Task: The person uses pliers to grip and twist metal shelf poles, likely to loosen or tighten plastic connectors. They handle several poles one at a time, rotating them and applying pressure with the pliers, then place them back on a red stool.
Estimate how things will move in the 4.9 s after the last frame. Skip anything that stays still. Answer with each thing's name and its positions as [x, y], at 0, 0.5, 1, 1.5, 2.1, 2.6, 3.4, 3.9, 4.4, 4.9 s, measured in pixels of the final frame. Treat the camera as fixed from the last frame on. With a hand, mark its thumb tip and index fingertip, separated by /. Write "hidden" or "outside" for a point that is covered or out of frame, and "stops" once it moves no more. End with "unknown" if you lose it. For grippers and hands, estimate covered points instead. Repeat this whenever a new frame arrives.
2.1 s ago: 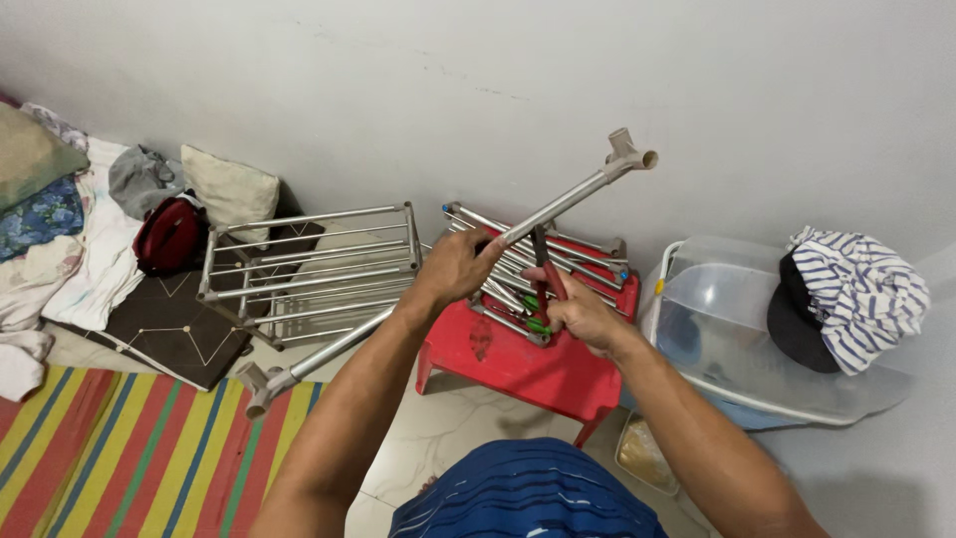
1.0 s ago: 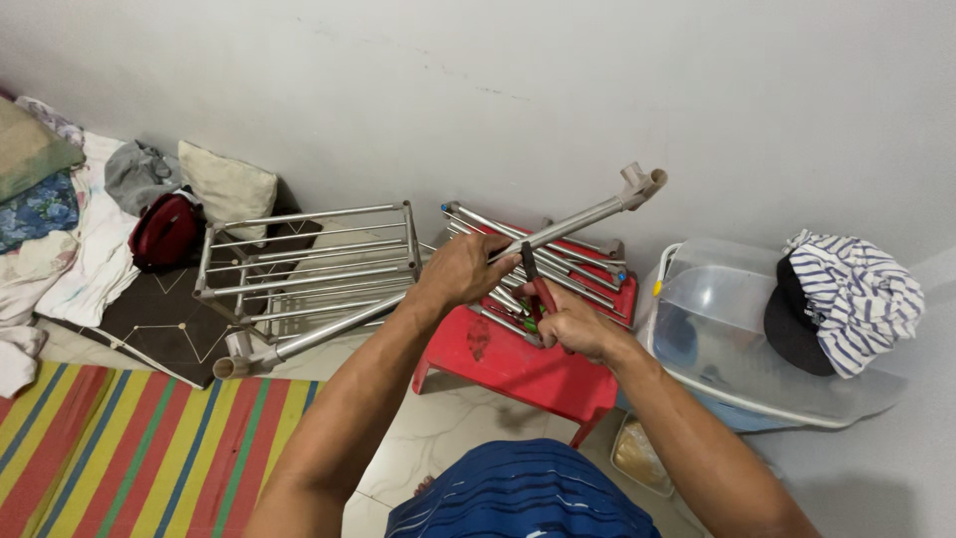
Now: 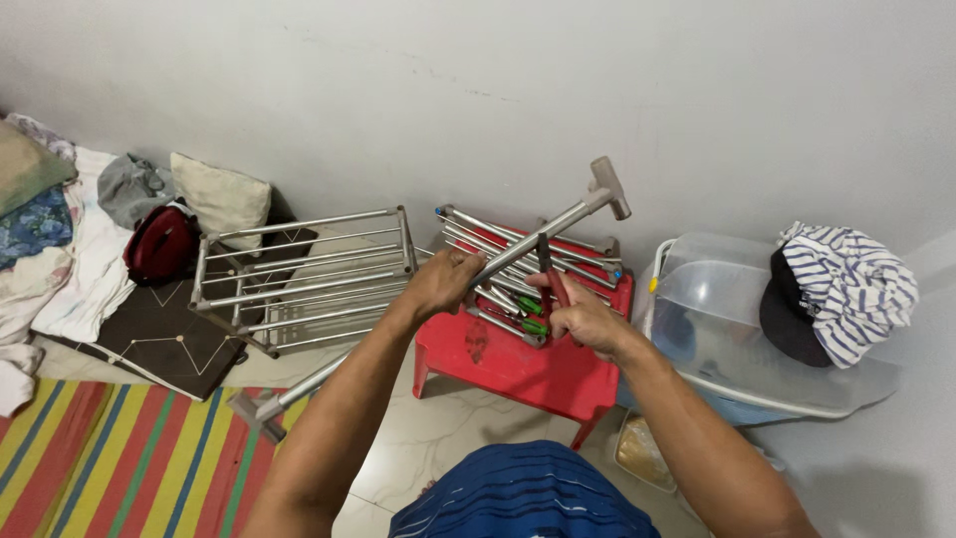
long metal pole with plastic end connectors: [445, 299] [459, 273] [463, 277] [463, 284] [445, 182] [494, 205] [507, 181] [535, 195] [554, 202] [543, 196]
red-handled pliers: [550, 275] [548, 273] [548, 270] [570, 254] [590, 251] [618, 244] [577, 249] [576, 245] [575, 239] [569, 236]
left hand: [484, 251]/[482, 285] [500, 268]/[502, 252] [500, 256]/[498, 256] [487, 257]/[491, 281] [452, 186]/[464, 186] [455, 196]/[465, 199] [499, 225]/[494, 222] [493, 273]/[488, 266] [486, 269]/[472, 255] [474, 253]/[443, 249]
right hand: [557, 333]/[530, 282] [554, 329]/[525, 279] [555, 329]/[524, 273] [570, 310]/[542, 256] [573, 290]/[568, 273] [592, 270]/[615, 269] [572, 276]/[581, 244] [575, 268]/[583, 236] [575, 262]/[579, 230] [569, 259]/[572, 225]

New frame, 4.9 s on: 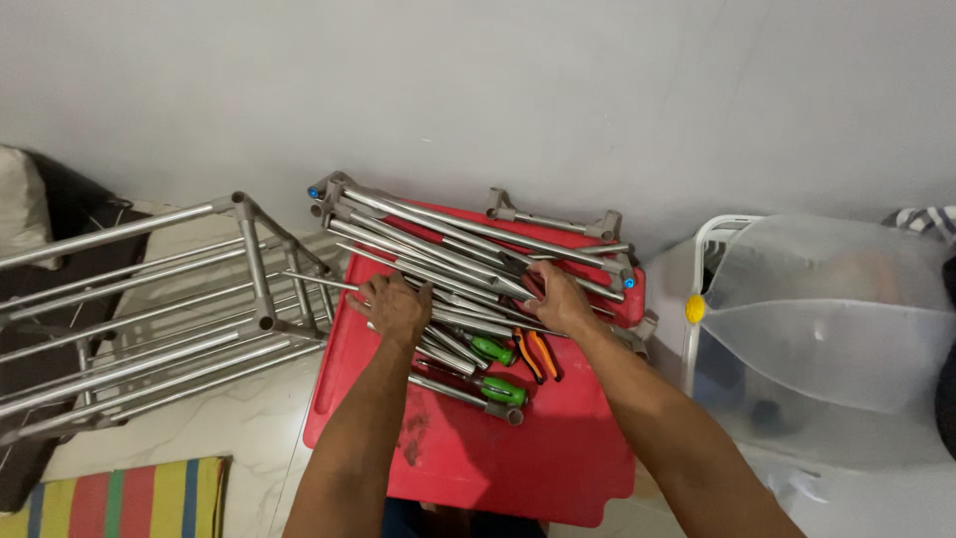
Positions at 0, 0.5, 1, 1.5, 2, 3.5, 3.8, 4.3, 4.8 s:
red-handled pliers: [529, 279] [535, 272] [554, 260] [555, 270] [580, 256] [569, 256] [562, 263] [561, 254] [563, 254]
short dented metal tube: [466, 281] [461, 283] [450, 266] [458, 270] [493, 278] [523, 258] [534, 244] [534, 242] [524, 233]
left hand: [429, 286]/[397, 279] [419, 263]/[401, 264] [393, 252]/[389, 253] [402, 265]/[397, 268] [461, 286]/[450, 280] [494, 280]/[510, 282] [513, 283]/[508, 262] [509, 280]/[510, 254] [494, 271]/[515, 257]
right hand: [526, 303]/[533, 267] [533, 295]/[538, 260] [568, 283]/[558, 257] [547, 259]/[532, 262] [542, 259]/[553, 246] [534, 256]/[540, 224] [526, 269]/[530, 233] [522, 266]/[532, 227] [535, 266]/[537, 224]

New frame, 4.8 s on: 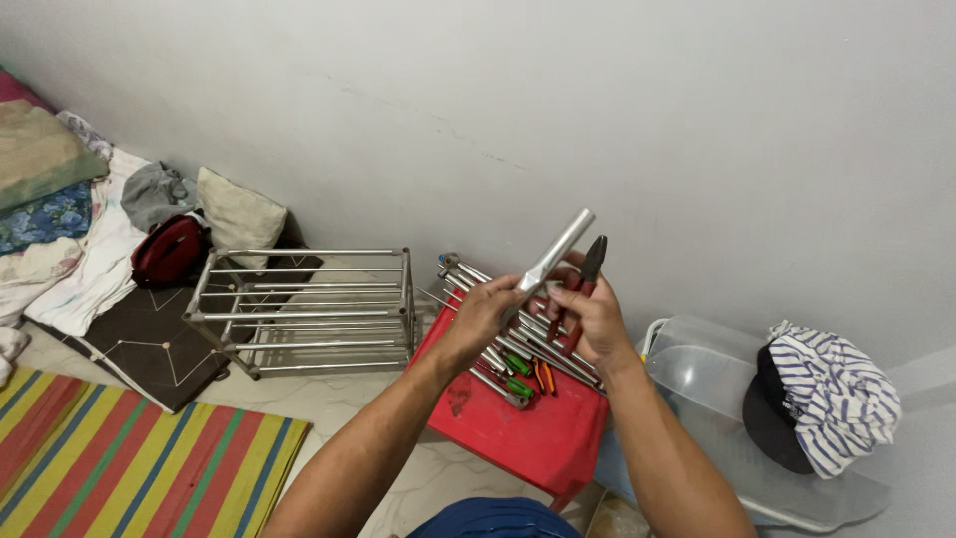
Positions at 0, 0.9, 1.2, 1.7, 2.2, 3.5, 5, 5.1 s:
red-handled pliers: [583, 282] [542, 295] [541, 305] [524, 313] [524, 312] [532, 306] [515, 322] [513, 321]
short dented metal tube: [547, 263] [502, 259] [503, 261] [515, 265] [518, 266] [498, 267] [505, 280] [505, 280]
left hand: [519, 292]/[538, 283] [481, 269]/[499, 268] [477, 265]/[492, 267] [489, 269]/[494, 274] [499, 281]/[504, 272] [468, 273]/[496, 281] [485, 289]/[493, 288] [485, 290]/[495, 290]
right hand: [557, 292]/[559, 255] [535, 336]/[542, 311] [543, 349]/[527, 326] [533, 370]/[510, 305] [529, 370]/[517, 298] [525, 355]/[521, 298] [513, 365]/[500, 316] [512, 365]/[497, 319]

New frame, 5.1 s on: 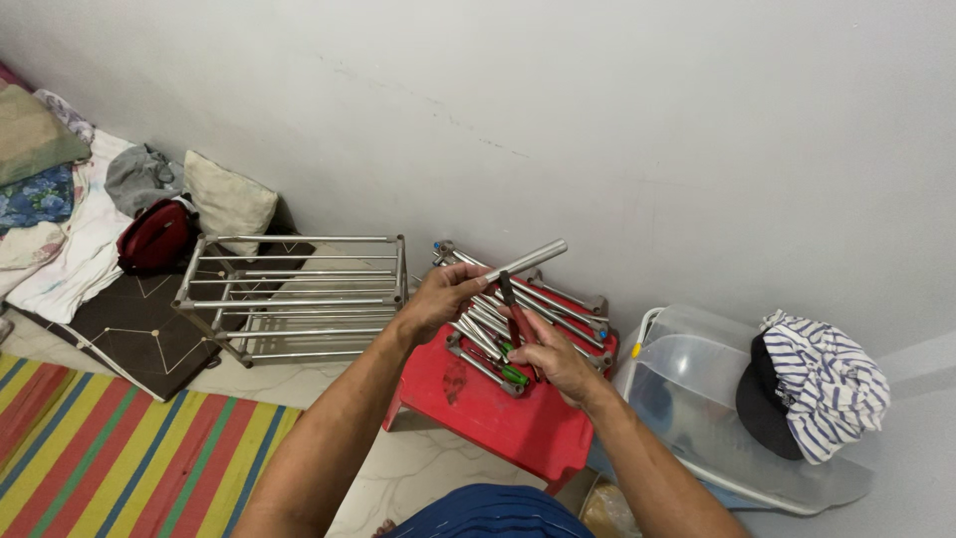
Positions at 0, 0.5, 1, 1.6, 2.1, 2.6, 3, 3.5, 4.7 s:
left hand: [486, 280]/[495, 281] [487, 276]/[494, 276] [493, 289]/[499, 284] [489, 290]/[498, 284] [479, 290]/[493, 297] [475, 276]/[489, 298] [477, 276]/[486, 296] [482, 286]/[491, 309] [513, 303]/[487, 322]
right hand: [514, 356]/[498, 310] [522, 356]/[500, 311] [519, 359]/[499, 320] [518, 359]/[498, 316] [527, 368]/[505, 312] [532, 377]/[506, 329] stops

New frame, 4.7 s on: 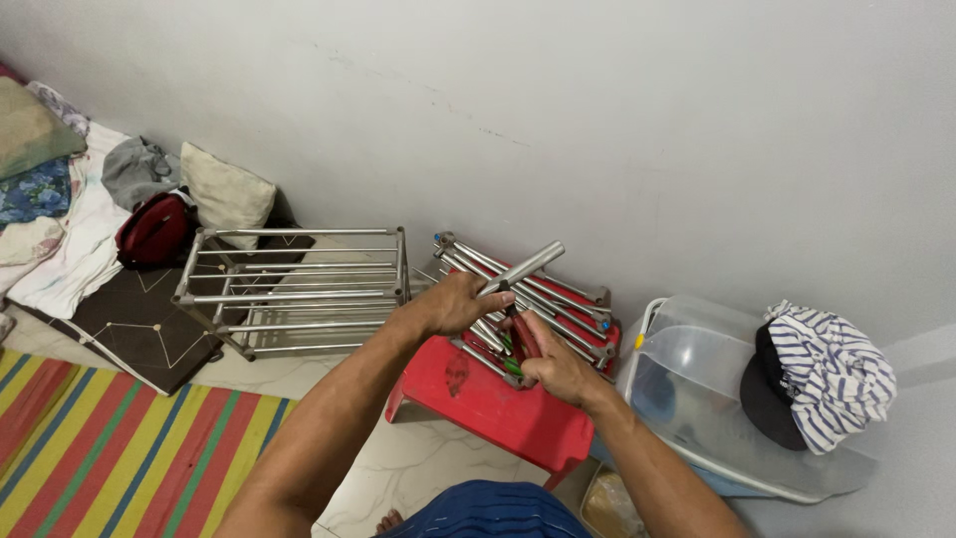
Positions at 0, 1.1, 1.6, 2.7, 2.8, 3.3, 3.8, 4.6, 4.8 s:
red-handled pliers: [515, 320] [515, 324] [527, 309] [535, 310] [534, 308] [540, 300] [538, 299] [526, 305] [522, 305]
short dented metal tube: [503, 279] [506, 268] [509, 258] [521, 254] [521, 257] [496, 242] [496, 245] [507, 256] [510, 264]
left hand: [513, 298]/[487, 317] [506, 288]/[498, 286] [482, 269]/[501, 281] [502, 277]/[515, 262] [498, 276]/[515, 264] [492, 247]/[513, 251] [488, 246]/[509, 252] [478, 265]/[498, 261] [487, 271]/[504, 271]
right hand: [528, 375]/[503, 323] [522, 382]/[502, 322] [530, 367]/[517, 334] [533, 358]/[509, 319] [534, 356]/[509, 318] [532, 349]/[510, 307] [536, 353]/[510, 310] [533, 356]/[505, 314] [528, 358]/[500, 317]

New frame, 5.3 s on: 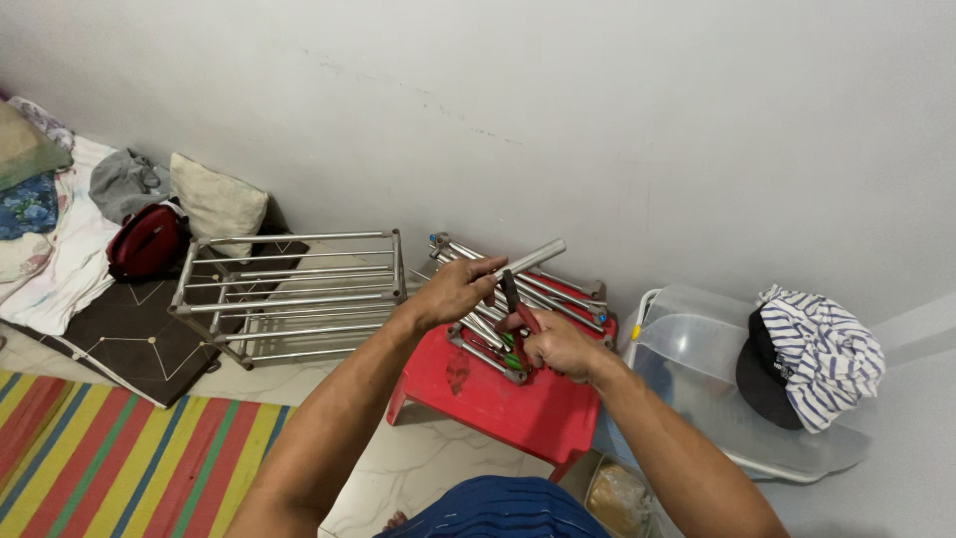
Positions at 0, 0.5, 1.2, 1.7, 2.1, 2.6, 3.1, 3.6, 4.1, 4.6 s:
red-handled pliers: [517, 309] [518, 314] [516, 319] [518, 323] [519, 324] [527, 307] [529, 299] [558, 276] [566, 273] [526, 301]
short dented metal tube: [508, 269] [509, 277] [507, 285] [509, 289] [509, 288] [507, 261] [511, 265] [532, 277] [535, 273] [519, 257]
left hand: [494, 278]/[505, 259] [494, 283]/[510, 271] [494, 292]/[511, 281] [495, 293]/[511, 282] [497, 291]/[513, 280] [488, 260]/[505, 283] [485, 262]/[503, 284] [502, 282]/[515, 284] [509, 286]/[523, 274] [498, 265]/[501, 276]
right hand: [532, 358]/[499, 332] [533, 361]/[500, 336] [537, 362]/[506, 344] [538, 370]/[505, 349] [528, 368]/[495, 349] [543, 357]/[504, 323] [543, 349]/[509, 312] [533, 301]/[526, 281] [540, 288]/[533, 277] [532, 349]/[508, 307]

